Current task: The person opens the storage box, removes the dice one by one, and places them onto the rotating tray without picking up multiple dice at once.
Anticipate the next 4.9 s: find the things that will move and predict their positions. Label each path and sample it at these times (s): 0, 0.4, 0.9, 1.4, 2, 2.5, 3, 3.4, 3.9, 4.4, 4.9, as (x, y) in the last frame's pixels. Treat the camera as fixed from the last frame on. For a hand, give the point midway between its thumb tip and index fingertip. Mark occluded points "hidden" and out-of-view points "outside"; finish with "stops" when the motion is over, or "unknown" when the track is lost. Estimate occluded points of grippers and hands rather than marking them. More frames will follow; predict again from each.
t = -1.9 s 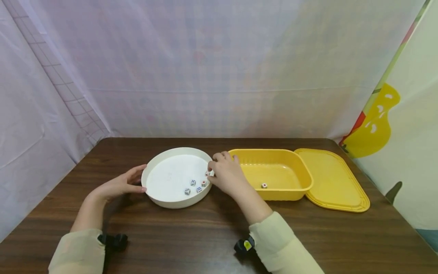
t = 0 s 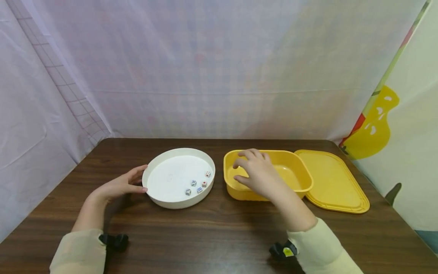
small white die: (264, 186) (264, 186) (264, 186) (264, 186) (264, 186) (264, 186) (264, 185) (263, 186) (263, 186) (261, 182) (259, 179)
right hand: (240, 173) (247, 171) (256, 172) (264, 173) (268, 178) (268, 182) (268, 183) (268, 184) (268, 184) (267, 181) (263, 178)

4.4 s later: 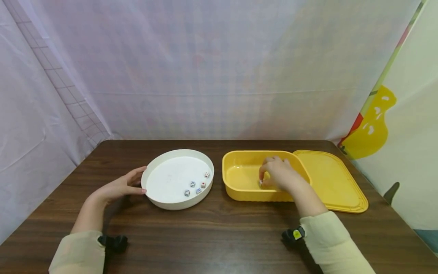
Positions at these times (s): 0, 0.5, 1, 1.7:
small white die: (260, 182) (258, 179) (254, 177) (239, 175)
right hand: (265, 181) (262, 178) (258, 177) (244, 175)

